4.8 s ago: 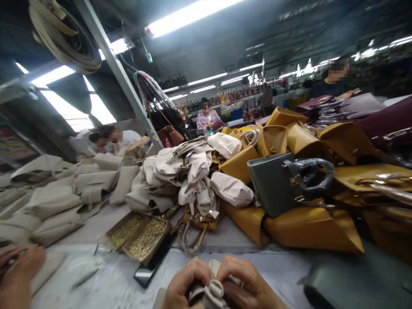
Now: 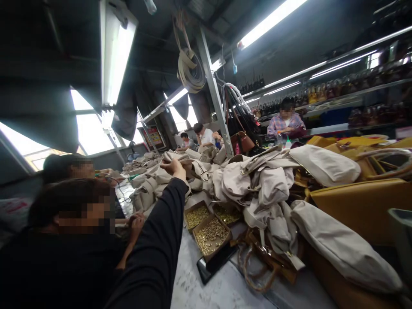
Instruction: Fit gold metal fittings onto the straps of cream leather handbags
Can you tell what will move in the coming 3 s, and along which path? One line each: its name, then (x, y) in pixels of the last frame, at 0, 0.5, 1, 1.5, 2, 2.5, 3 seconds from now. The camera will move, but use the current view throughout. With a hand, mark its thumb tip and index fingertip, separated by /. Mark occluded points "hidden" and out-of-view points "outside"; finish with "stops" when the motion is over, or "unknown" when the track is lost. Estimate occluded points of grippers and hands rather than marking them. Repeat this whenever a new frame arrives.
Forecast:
cream leather handbag: (180, 166) (191, 212) outside outside outside outside outside

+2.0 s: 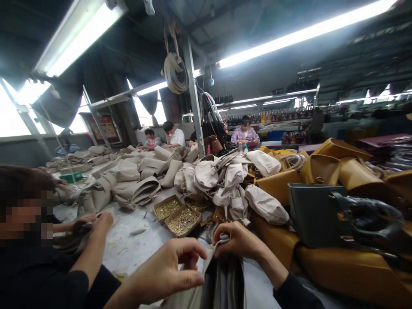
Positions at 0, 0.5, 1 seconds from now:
cream leather handbag: (216, 283) (222, 276) (226, 271)
left hand: (202, 276)/(202, 262) (212, 269)/(215, 247) (216, 257)/(222, 250)
right hand: (213, 255)/(215, 242) (209, 245)/(220, 240) (220, 206)/(221, 208)

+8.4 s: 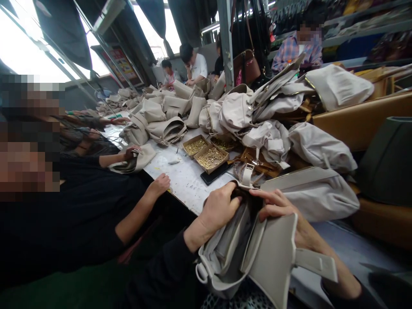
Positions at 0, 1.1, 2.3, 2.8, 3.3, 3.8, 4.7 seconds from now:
cream leather handbag: (238, 245) (251, 249) (243, 234) (247, 251) (244, 236) (236, 214) (226, 213)
left hand: (238, 198)/(238, 193) (243, 232)/(258, 233) (243, 193)/(249, 191) (241, 217)/(251, 217) (231, 204)/(239, 208) (241, 234)/(249, 230) (215, 171)/(221, 177)
right hand: (266, 223)/(263, 227) (254, 203)/(251, 202) (245, 201)/(256, 213) (254, 207)/(248, 206) (239, 193)/(239, 192) (246, 173)/(242, 174) (226, 173)/(232, 177)

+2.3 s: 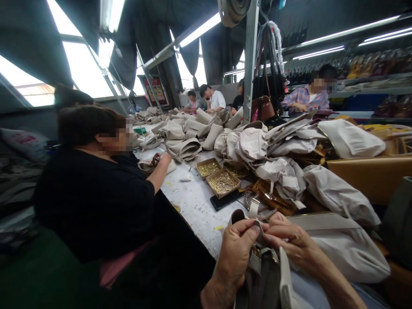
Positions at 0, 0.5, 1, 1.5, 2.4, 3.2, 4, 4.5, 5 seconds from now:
cream leather handbag: (261, 275) (267, 295) (261, 277) (254, 248) (241, 246) (238, 228) (229, 250) (229, 248) (242, 254)
small gold metal fitting: hidden hidden hidden hidden hidden hidden hidden (206, 160) (232, 180)
left hand: (263, 226)/(268, 226) (262, 252)/(272, 255) (251, 236)/(258, 243) (265, 270)/(274, 268) (235, 198)/(238, 205) (227, 199)/(231, 202) (225, 201)/(226, 200) (229, 202)/(229, 200) (237, 202)/(238, 201)
right hand: (264, 235)/(274, 253) (274, 244)/(266, 243) (255, 226)/(255, 224) (264, 205)/(258, 205) (243, 201)/(248, 206) (220, 169)/(215, 170) (207, 171)/(216, 172) (202, 159)/(205, 161) (233, 187)/(232, 183)

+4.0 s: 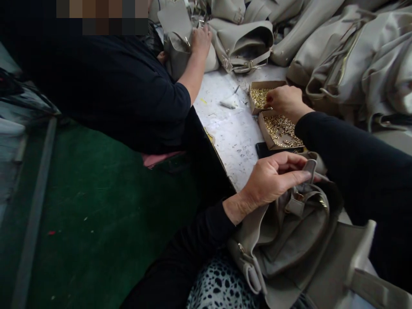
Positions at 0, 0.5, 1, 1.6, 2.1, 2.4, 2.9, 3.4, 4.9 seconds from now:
cream leather handbag: (293, 240) (290, 235) (306, 248) (331, 271) (338, 276) (338, 275) (340, 277) (353, 288) (289, 263)
small gold metal fitting: hidden (290, 72) outside (392, 202) (397, 203) (395, 201) (387, 201) (401, 213) hidden
left hand: (322, 175)/(311, 168) (320, 176)/(315, 170) (341, 185)/(338, 180) (367, 200)/(357, 193) (369, 200)/(362, 196) (366, 199)/(362, 196) (361, 201)/(376, 205) (381, 216)/(402, 225) (352, 206)/(326, 202)
right hand: (265, 97)/(281, 105) (286, 65)/(287, 74) outside outside/(380, 201) outside/(383, 201) outside/(378, 200) (404, 215)/(375, 203) outside/(392, 207) unknown

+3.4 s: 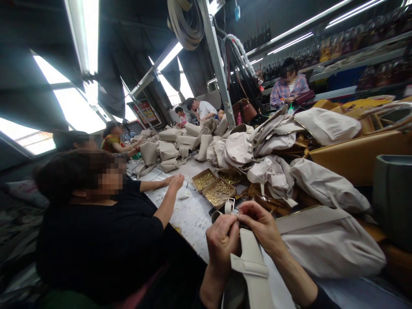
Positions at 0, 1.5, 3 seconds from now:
cream leather handbag: (248, 273) (247, 301) (236, 299)
left hand: (235, 221)/(242, 220) (241, 222)/(239, 228) (242, 228)/(241, 227)

